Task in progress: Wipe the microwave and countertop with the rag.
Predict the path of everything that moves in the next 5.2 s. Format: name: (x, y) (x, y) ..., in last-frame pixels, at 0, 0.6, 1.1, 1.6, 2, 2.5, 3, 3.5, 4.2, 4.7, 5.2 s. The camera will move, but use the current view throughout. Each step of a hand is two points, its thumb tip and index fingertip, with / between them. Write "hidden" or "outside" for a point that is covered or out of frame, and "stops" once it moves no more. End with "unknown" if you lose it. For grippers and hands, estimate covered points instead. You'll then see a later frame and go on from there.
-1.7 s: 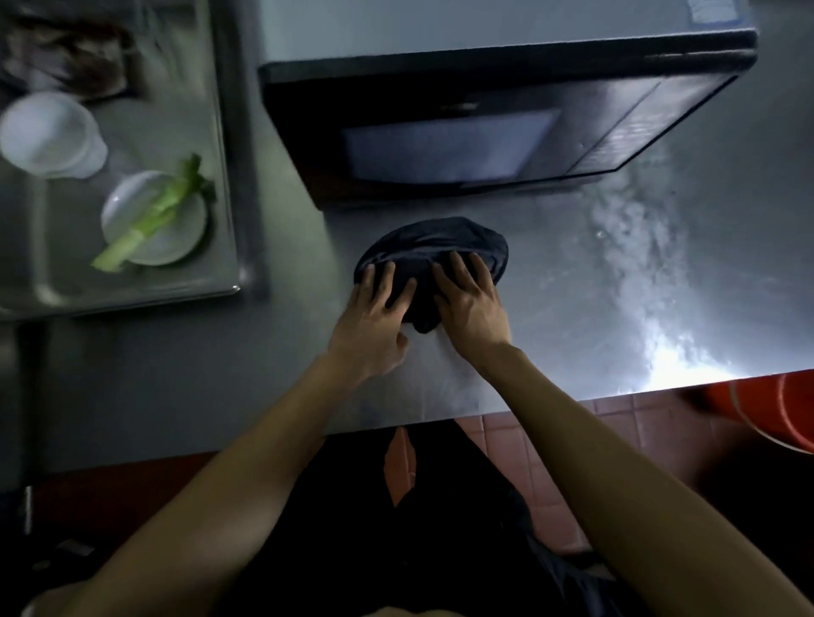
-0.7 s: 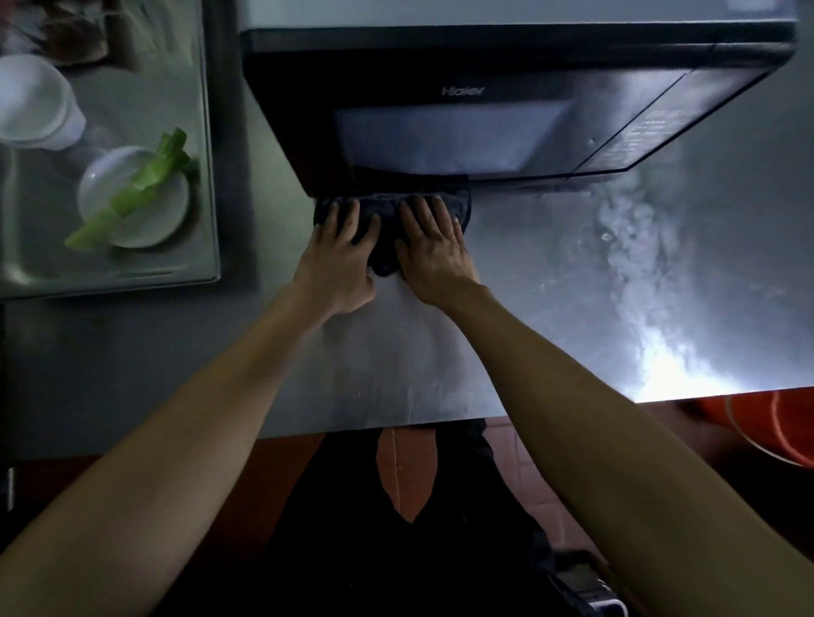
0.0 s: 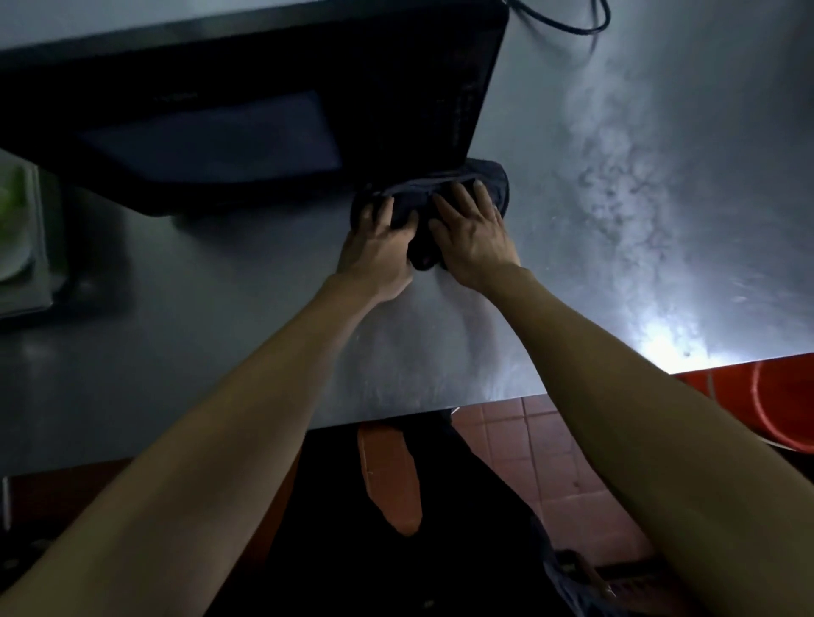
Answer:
dark rag: (429, 204) (435, 309) (441, 361) (592, 409) (796, 458) outside outside outside outside outside outside
left hand: (403, 257)/(412, 210) (391, 366)/(398, 348) (391, 409)/(396, 374) (586, 433)/(620, 399) outside outside outside outside outside outside outside
right hand: (434, 220)/(440, 194) (432, 363)/(441, 326) (442, 417)/(441, 375) (650, 479)/(654, 428) outside outside outside outside outside outside outside

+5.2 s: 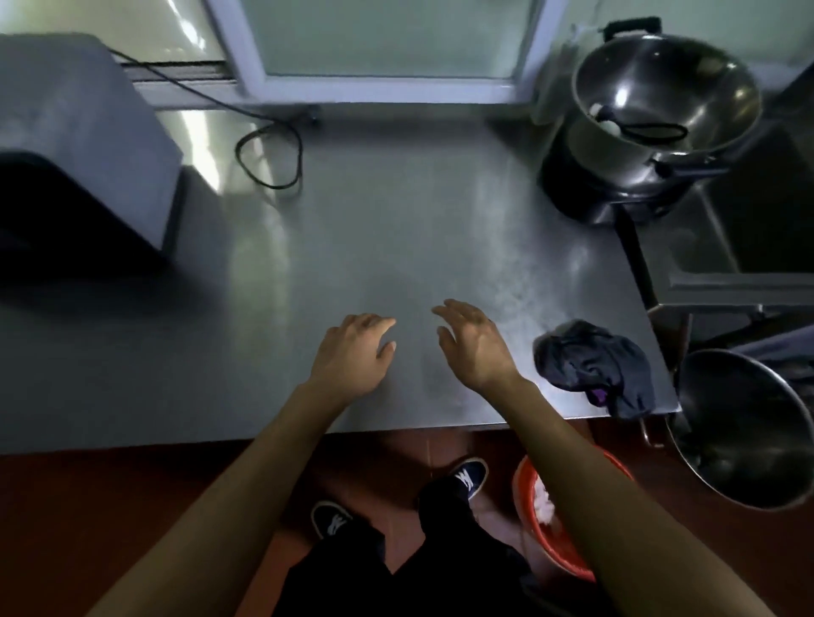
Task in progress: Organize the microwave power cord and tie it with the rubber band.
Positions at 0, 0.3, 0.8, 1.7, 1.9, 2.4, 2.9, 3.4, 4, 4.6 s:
black microwave power cord: (267, 150) (267, 150) (267, 150) (267, 150) (269, 141) (275, 165) (273, 213) (275, 202) (261, 167) (228, 112)
left hand: (390, 341)/(389, 317) (266, 366)/(268, 339) (188, 359)/(186, 333) (216, 242)/(218, 232) (215, 229)/(217, 218) (216, 228)/(219, 218) (229, 243)/(237, 238) (248, 234)/(250, 231) (196, 159)/(211, 168) (141, 103)/(149, 85)
right hand: (445, 331)/(438, 309) (339, 346)/(333, 329) (259, 331)/(259, 314) (272, 201)/(274, 182) (263, 192)/(265, 175) (273, 215)/(274, 212) (283, 270)/(282, 270) (275, 210)/(273, 212) (287, 159)/(278, 146) (250, 74)/(250, 73)

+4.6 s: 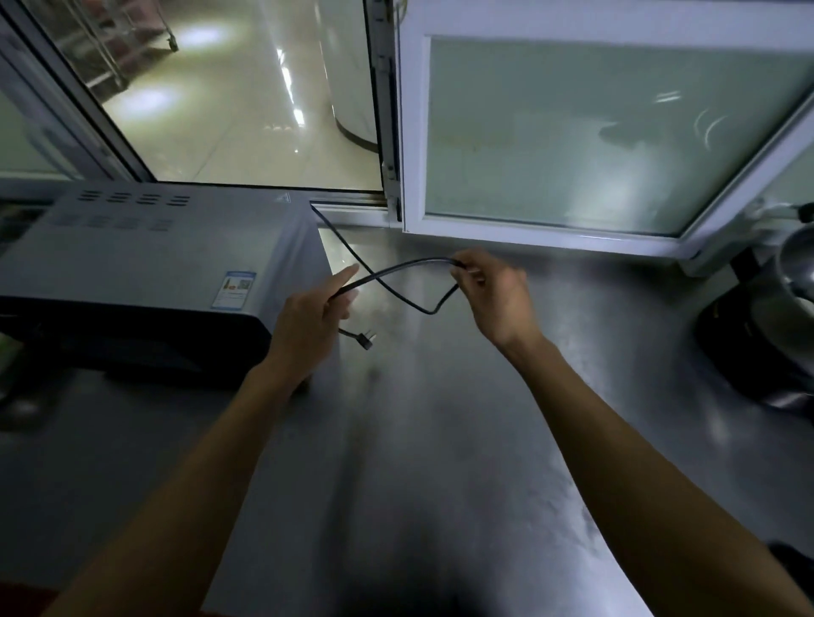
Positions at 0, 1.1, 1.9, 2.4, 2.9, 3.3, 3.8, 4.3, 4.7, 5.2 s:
black microwave power cord: (404, 277) (413, 179) (451, 212) (406, 242) (395, 263) (399, 255) (379, 247) (383, 241) (381, 216) (370, 171)
left hand: (348, 287)/(355, 267) (355, 225)/(370, 206) (382, 244)/(377, 257) (365, 238)/(356, 257) (368, 255)/(351, 271) (357, 247)/(366, 254) (373, 266)/(365, 237) (364, 253)/(363, 264) (356, 224)/(365, 242) (346, 172)/(356, 197)
right hand: (457, 269)/(454, 264) (383, 79)/(369, 70) (530, 136)/(519, 122) (489, 243)/(485, 227) (397, 259)/(400, 232) (411, 231)/(413, 238) (383, 202)/(383, 214) (386, 198)/(388, 209) (387, 185)/(386, 180) (397, 107)/(392, 108)

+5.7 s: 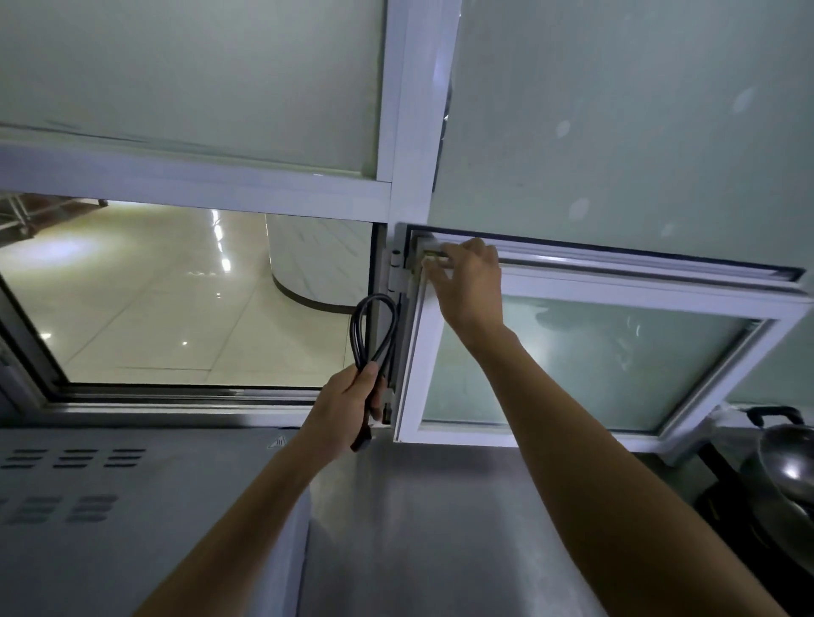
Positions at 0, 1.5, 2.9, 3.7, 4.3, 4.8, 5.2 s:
black microwave power cord: (371, 346) (371, 477) (391, 499) (419, 510) (415, 504) (405, 499) (410, 501)
yellow rubber band: (429, 257) (476, 485) (445, 486) (429, 497) (414, 513) (406, 504) (409, 508)
left hand: (372, 363)/(380, 394) (370, 498)/(377, 535) (384, 524)/(374, 557) (404, 526)/(384, 536) (397, 522)/(391, 533) (389, 518)/(379, 546) (402, 520)/(393, 530)
right hand: (434, 261)/(436, 260) (490, 478)/(487, 496) (441, 507)/(448, 461) (419, 517)/(432, 492) (409, 522)/(409, 510) (426, 543)/(416, 547) (420, 532)/(403, 532)

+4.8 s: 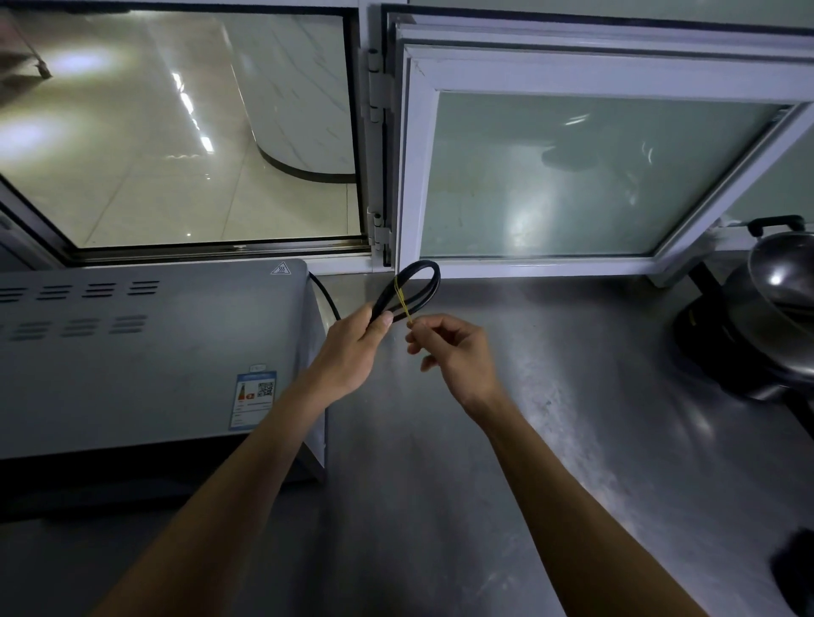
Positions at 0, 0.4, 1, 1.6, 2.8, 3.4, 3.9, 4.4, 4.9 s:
black microwave power cord: (401, 298) (406, 302) (388, 276) (395, 294) (403, 302) (414, 322) (419, 349) (418, 348) (416, 341)
yellow rubber band: (402, 302) (403, 301) (388, 317) (403, 332) (406, 334) (415, 332) (422, 349) (406, 351) (402, 343)
left hand: (387, 313)/(381, 336) (399, 315)/(394, 328) (385, 292)/(374, 318) (389, 308)/(375, 337) (393, 322)/(390, 347) (401, 339)/(395, 355) (404, 353)/(393, 368) (403, 355)/(396, 366) (407, 344)/(392, 367)
right hand: (421, 328)/(412, 333) (414, 317)/(399, 319) (407, 359)/(398, 360) (434, 367)/(416, 380) (446, 336)/(432, 335) (439, 299)/(425, 313) (436, 307)/(432, 319) (431, 315)/(428, 327) (433, 317)/(434, 325)

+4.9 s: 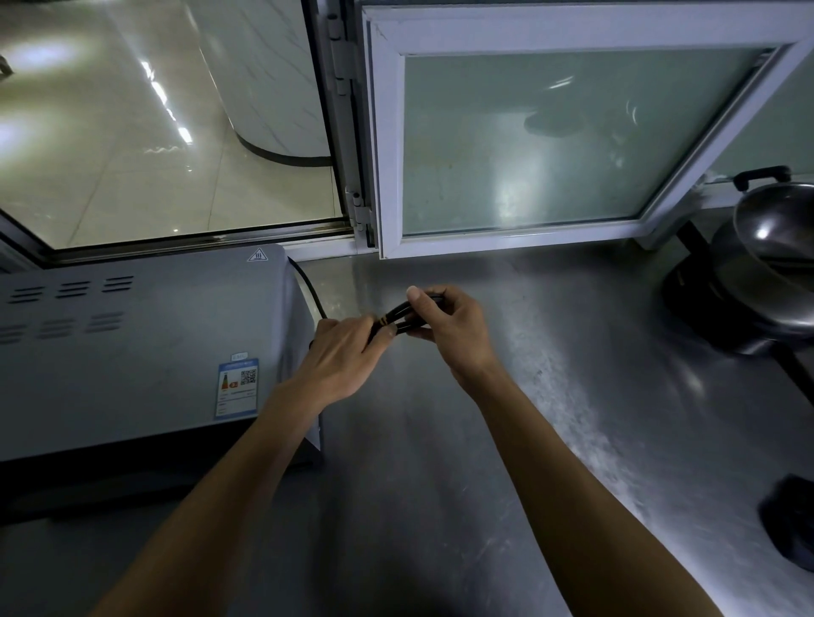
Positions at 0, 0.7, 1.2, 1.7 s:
black microwave power cord: (398, 319) (410, 334) (420, 329) (400, 314)
yellow rubber band: (384, 322) (396, 334) (409, 330) (391, 313)
left hand: (389, 323)/(376, 347) (395, 334)/(386, 343) (404, 339)/(403, 329) (384, 322)/(387, 312)
right hand: (412, 294)/(415, 302) (435, 324)/(436, 330) (442, 342)/(445, 326) (421, 323)/(419, 304)

